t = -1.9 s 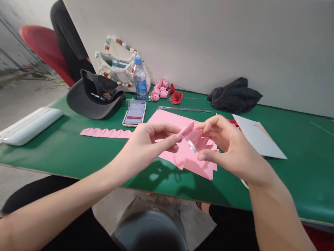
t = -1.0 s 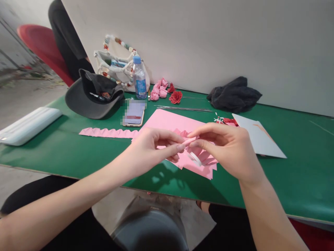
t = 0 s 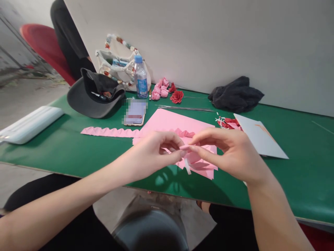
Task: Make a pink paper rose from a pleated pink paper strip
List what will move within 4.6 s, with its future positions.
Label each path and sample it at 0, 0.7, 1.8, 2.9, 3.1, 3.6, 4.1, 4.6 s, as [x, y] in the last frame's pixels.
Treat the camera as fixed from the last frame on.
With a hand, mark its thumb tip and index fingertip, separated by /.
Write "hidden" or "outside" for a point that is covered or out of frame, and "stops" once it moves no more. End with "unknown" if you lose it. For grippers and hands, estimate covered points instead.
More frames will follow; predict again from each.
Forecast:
left hand: [189, 156]/[188, 157] [190, 152]/[188, 158] [190, 147]/[188, 148] [191, 146]/[192, 148] [191, 144]/[191, 148] [191, 142]/[192, 146] [189, 146]/[193, 154] [191, 149]/[191, 159]
right hand: [191, 152]/[187, 150] [194, 154]/[187, 152] [188, 142]/[185, 144] [192, 141]/[189, 143] [193, 143]/[189, 146] [194, 140]/[189, 144] [194, 144]/[190, 148] [195, 142]/[187, 147]

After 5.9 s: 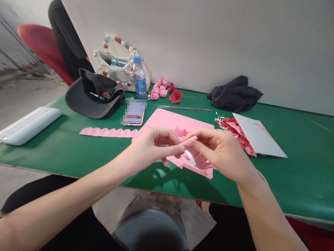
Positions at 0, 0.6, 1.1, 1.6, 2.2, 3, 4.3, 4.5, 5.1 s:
pleated pink paper strip rolled on a wire stem: [190, 143] [191, 139] [191, 136] [191, 139] [189, 138] [186, 133] [187, 136] stops
left hand: [191, 152]/[184, 153] [189, 144]/[189, 149] [186, 147]/[189, 144] [189, 144]/[189, 149] [191, 145]/[192, 152] [188, 141]/[186, 146] [188, 140]/[186, 145] [186, 142]/[186, 144] [185, 138]/[188, 141]
right hand: [186, 142]/[182, 147] [188, 139]/[184, 140] [184, 138]/[184, 132] [185, 138]/[183, 138] [183, 137]/[179, 136] [183, 140]/[190, 141] [182, 143]/[181, 137] [181, 142]/[181, 138] [180, 140]/[184, 137]

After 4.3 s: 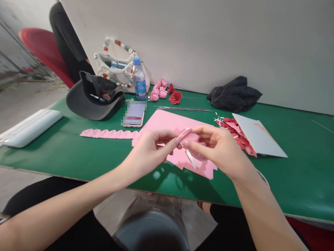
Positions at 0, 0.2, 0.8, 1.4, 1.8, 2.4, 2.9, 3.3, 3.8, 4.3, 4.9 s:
right hand: [183, 143]/[181, 138] [181, 143]/[181, 139] [180, 141]/[184, 138] [181, 136]/[179, 136] [180, 136]/[178, 139] [182, 137]/[177, 132] [183, 134]/[180, 126] [182, 135]/[179, 129] [182, 136]/[178, 129] [183, 137]/[180, 128] [182, 140]/[179, 130]

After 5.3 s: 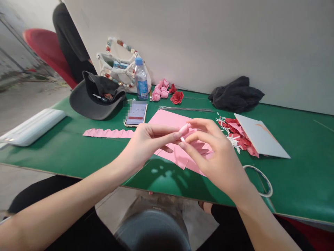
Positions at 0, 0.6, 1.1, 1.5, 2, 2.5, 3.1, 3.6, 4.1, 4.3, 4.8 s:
left hand: [184, 134]/[189, 130] [182, 133]/[185, 132] [186, 138]/[190, 136] [188, 139]/[190, 136] [188, 141]/[184, 139] [186, 139]/[185, 138] [185, 140]/[189, 146] [187, 144]/[190, 147] [189, 146]/[187, 143] [189, 144]/[189, 143] [186, 139]/[192, 144]
right hand: [183, 144]/[187, 150] [197, 150]/[199, 129] [187, 138]/[185, 145] [186, 138]/[187, 147] [183, 137]/[180, 139] [183, 136]/[185, 145] [185, 138]/[184, 140] [183, 139]/[182, 140] [182, 138]/[183, 142] [184, 136]/[185, 144] [186, 136]/[185, 142]

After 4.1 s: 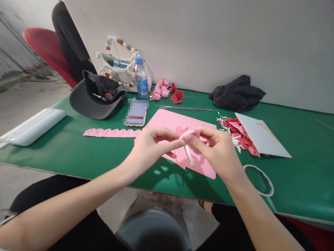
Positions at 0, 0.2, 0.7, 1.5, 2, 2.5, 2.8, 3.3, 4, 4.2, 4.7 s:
left hand: [189, 145]/[187, 142] [189, 143]/[190, 142] [187, 138]/[193, 144] [188, 136]/[188, 143] [184, 132]/[184, 141] [192, 137]/[194, 144] [189, 137]/[192, 141] [190, 146]/[190, 141] [188, 145]/[193, 149] [189, 149]/[192, 153] [189, 143]/[189, 146]
right hand: [183, 137]/[183, 142] [185, 135]/[185, 143] [186, 135]/[186, 141] [192, 127]/[195, 126] [201, 149]/[211, 156] [190, 138]/[189, 135] [187, 140]/[188, 134] [185, 143]/[187, 136] [187, 146]/[188, 139] [187, 148]/[187, 141] [188, 142]/[183, 129]

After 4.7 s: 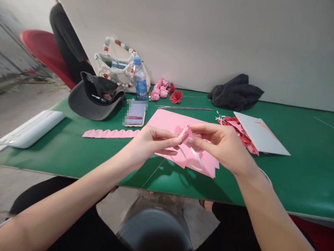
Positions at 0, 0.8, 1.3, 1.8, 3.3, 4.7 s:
right hand: [187, 140]/[182, 128] [185, 140]/[185, 123] [187, 141]/[183, 129] [186, 142]/[184, 132] [183, 140]/[184, 137] [182, 136]/[187, 134]

